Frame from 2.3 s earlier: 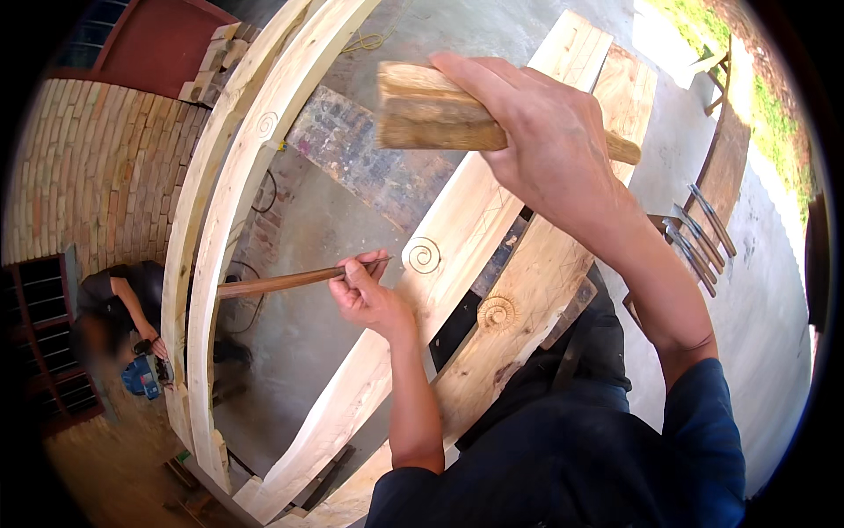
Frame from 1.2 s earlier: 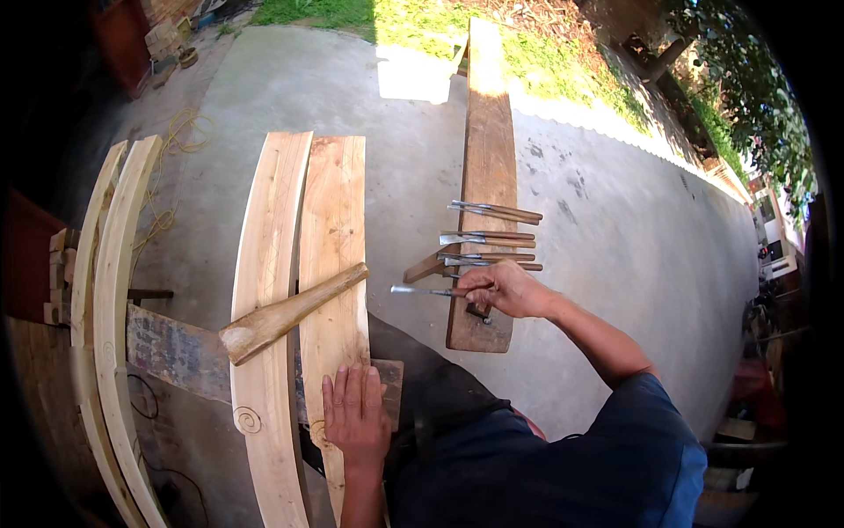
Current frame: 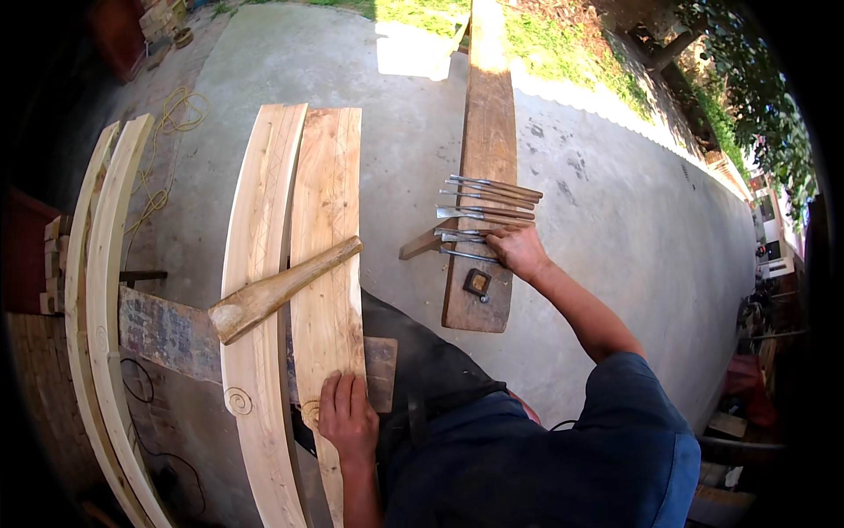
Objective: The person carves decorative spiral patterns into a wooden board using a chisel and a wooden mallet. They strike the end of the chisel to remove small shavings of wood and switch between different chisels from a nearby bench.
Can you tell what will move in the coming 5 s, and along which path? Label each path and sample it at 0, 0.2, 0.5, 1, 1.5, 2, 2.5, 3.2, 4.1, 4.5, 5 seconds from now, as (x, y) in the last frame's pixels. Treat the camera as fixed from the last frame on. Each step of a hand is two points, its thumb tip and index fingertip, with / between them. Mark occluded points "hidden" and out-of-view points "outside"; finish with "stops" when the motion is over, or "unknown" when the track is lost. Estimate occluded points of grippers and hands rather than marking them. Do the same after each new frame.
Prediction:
wooden mallet: (281, 289) (281, 289) (281, 289) (281, 289) (281, 289) (281, 289) (274, 288) (254, 201) (178, 195) (180, 177) (188, 210)
wide chisel with dark wooden handle: (487, 239) (488, 238) (495, 236) (544, 287) (508, 291) (260, 342) (190, 323) (184, 315) (180, 314) (185, 314) (188, 317)
left hand: (356, 390)/(359, 380) (356, 391)/(359, 380) (357, 391)/(359, 379) (360, 388)/(363, 379) (383, 385)/(377, 368) (299, 342)/(282, 309) (224, 313)/(198, 306) (216, 310)/(185, 300) (215, 315)/(186, 304) (223, 325)/(187, 306) (221, 328)/(189, 308)
right hand: (496, 247)/(496, 245) (495, 247)/(497, 246) (503, 245)/(507, 241) (538, 284)/(540, 284) (515, 288)/(521, 282) (340, 161)/(333, 156) (278, 304)/(254, 246) (242, 204)/(247, 195) (189, 209)/(165, 188) (184, 199)/(165, 174) (202, 224)/(173, 209)

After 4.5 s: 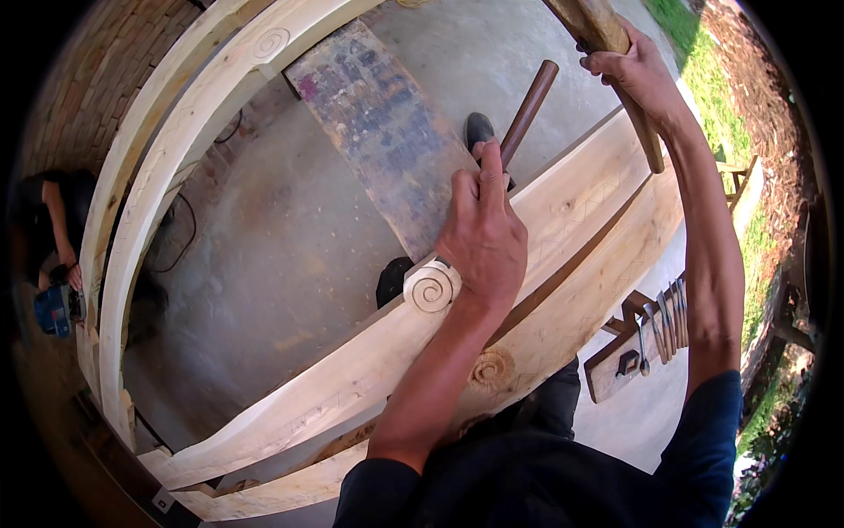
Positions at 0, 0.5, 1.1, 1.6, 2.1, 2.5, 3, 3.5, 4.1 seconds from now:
wooden mallet: (612, 53) (575, 74) (610, 77) (602, 63) (597, 52) (568, 54) (558, 22) (578, 24) (593, 72)
wide chisel with dark wooden handle: (502, 157) (498, 163) (512, 155) (510, 152) (497, 149) (488, 154) (475, 149) (502, 156) (514, 160)
left hand: (489, 199)/(488, 142) (485, 199)/(481, 145) (493, 189)/(504, 137) (494, 188)/(500, 137) (485, 192)/(483, 132) (481, 198)/(475, 135) (473, 199)/(459, 136) (479, 205)/(482, 145) (496, 194)/(501, 143)
right hand: (587, 65)/(576, 18) (568, 99)/(548, 47) (595, 101)/(596, 53) (588, 91)/(587, 40) (576, 73)/(566, 25) (567, 76)/(543, 29) (556, 64)/(528, 15) (560, 54)/(546, 1) (576, 97)/(572, 52)

